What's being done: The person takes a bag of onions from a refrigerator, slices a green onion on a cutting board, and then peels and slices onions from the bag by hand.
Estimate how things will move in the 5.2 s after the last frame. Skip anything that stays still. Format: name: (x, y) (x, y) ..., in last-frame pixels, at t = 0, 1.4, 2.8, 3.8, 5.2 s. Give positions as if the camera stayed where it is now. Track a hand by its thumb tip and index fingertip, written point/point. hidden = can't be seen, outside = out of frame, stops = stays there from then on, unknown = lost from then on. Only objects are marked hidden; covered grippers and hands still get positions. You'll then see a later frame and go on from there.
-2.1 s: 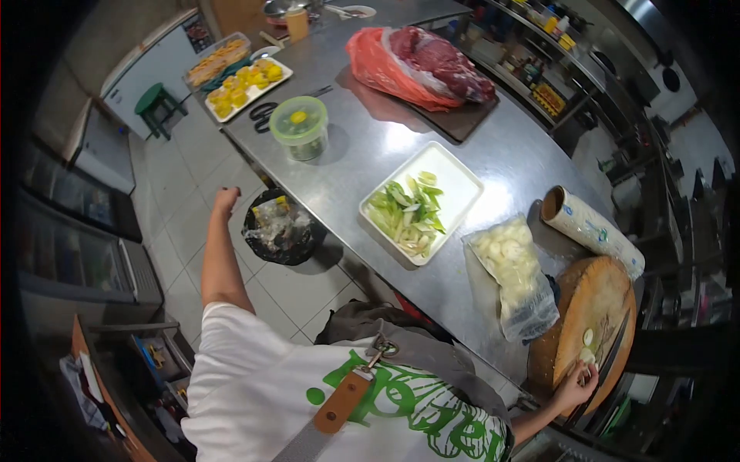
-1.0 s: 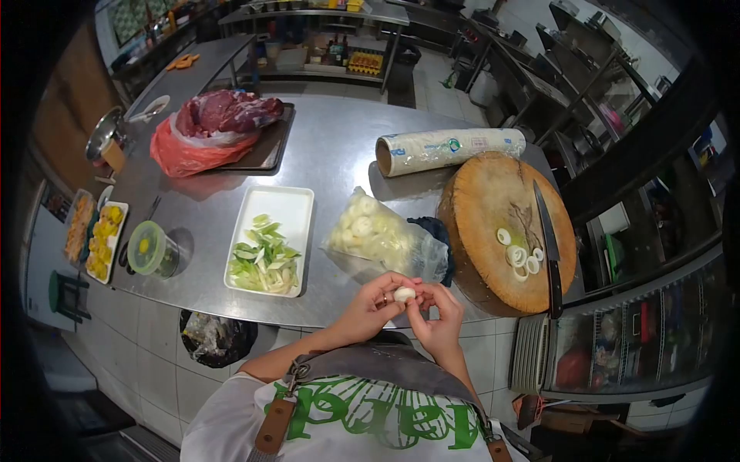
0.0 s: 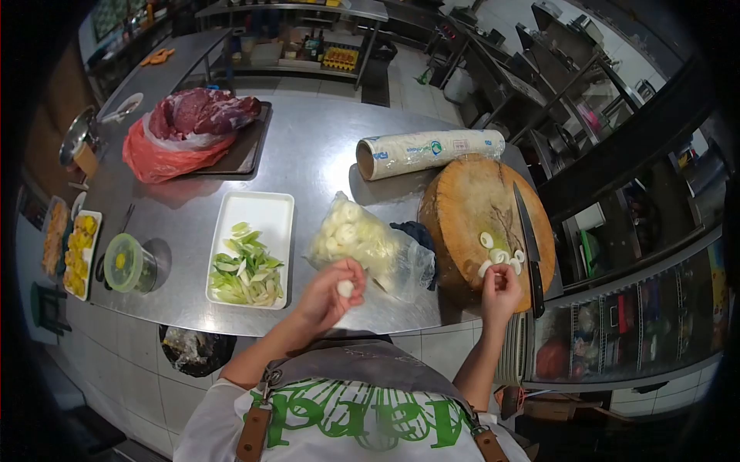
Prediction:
left hand: (350, 270)/(360, 271) (339, 252)/(343, 231) (331, 248)/(344, 229) (330, 249)/(341, 227) (334, 245)/(346, 213)
right hand: (488, 268)/(489, 266) (402, 279)/(399, 275) (397, 290)/(400, 280) (464, 281)/(467, 271) (363, 240)/(358, 211)

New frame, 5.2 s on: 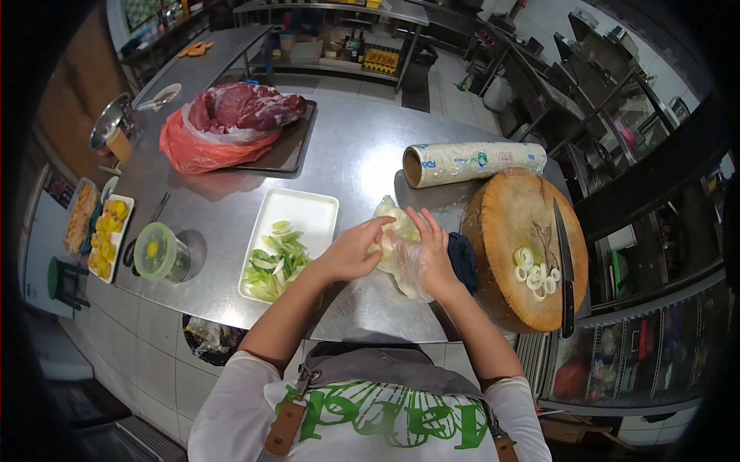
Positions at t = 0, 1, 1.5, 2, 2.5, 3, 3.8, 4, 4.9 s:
white onion ring: hidden (477, 317) (479, 294) (550, 293) (546, 289) (540, 292) stops
left hand: (378, 252)/(393, 220) (420, 316)/(438, 299) (427, 311)/(427, 308) (410, 348)/(424, 344) (412, 346)/(423, 344) (437, 326)/(445, 323) (428, 320)/(442, 305) (430, 317)/(437, 308) (428, 308)/(421, 317)
right hand: (406, 248)/(405, 219) (477, 322)/(478, 310) (488, 289)/(494, 289) (555, 293)/(559, 298) (548, 278)/(551, 276) (484, 314)/(491, 305) (434, 325)/(442, 313) (434, 322)/(441, 312) (546, 289)/(547, 287)

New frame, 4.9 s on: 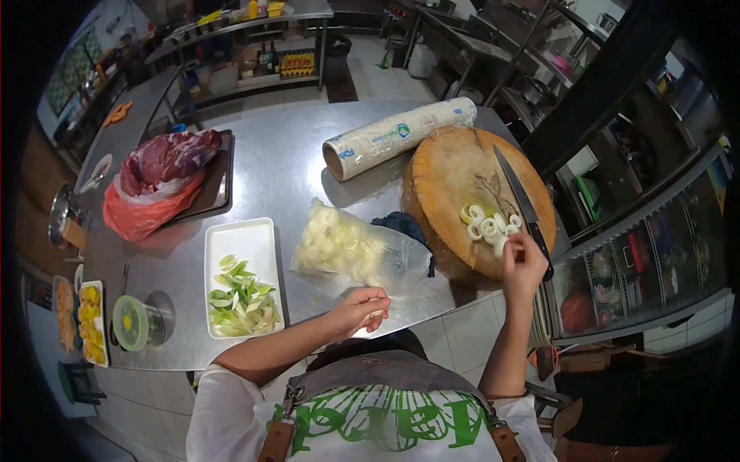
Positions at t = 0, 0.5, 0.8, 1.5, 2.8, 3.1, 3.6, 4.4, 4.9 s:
small white onion piece: (383, 312) (377, 317) (384, 315) (389, 313) (373, 329) (372, 327) stops
thin onion ring: hidden hidden hidden hidden hidden (386, 282) (414, 290) (504, 252) hidden
left hand: (387, 297)/(384, 307) (364, 274)/(404, 293) (366, 274)/(406, 293) (363, 272)/(405, 293) (382, 293)/(398, 317) stops
right hand: (505, 241)/(506, 239) (383, 322)/(381, 302) (379, 322)/(375, 304) (394, 313)/(391, 292) (375, 284)/(373, 267) (393, 284)/(390, 266) (415, 294)/(419, 287) (499, 252)/(508, 238) (434, 288)/(427, 285)

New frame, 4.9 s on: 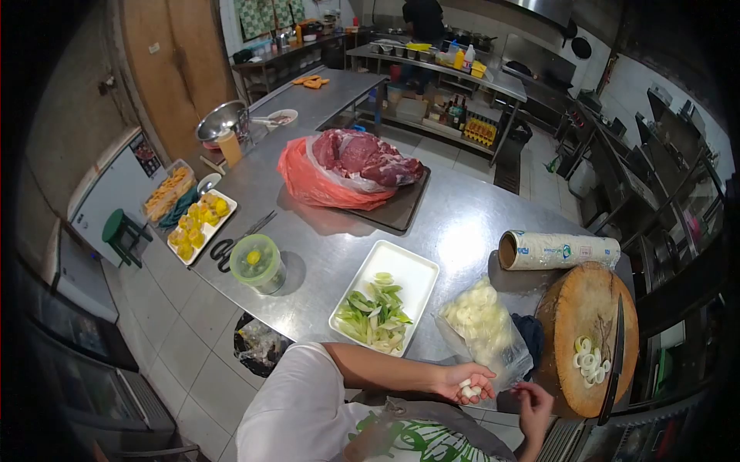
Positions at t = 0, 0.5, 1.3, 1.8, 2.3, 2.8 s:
left hand: (495, 371)/(492, 394) (495, 371)/(492, 394) (494, 377)/(494, 393) (496, 378)/(494, 390) (496, 384)/(493, 396) (493, 389)/(491, 394)
right hand: (527, 388)/(523, 384) (496, 362)/(503, 343) (505, 378)/(512, 373) (497, 398)/(504, 397) (500, 396)/(509, 391) (494, 394)/(502, 394)

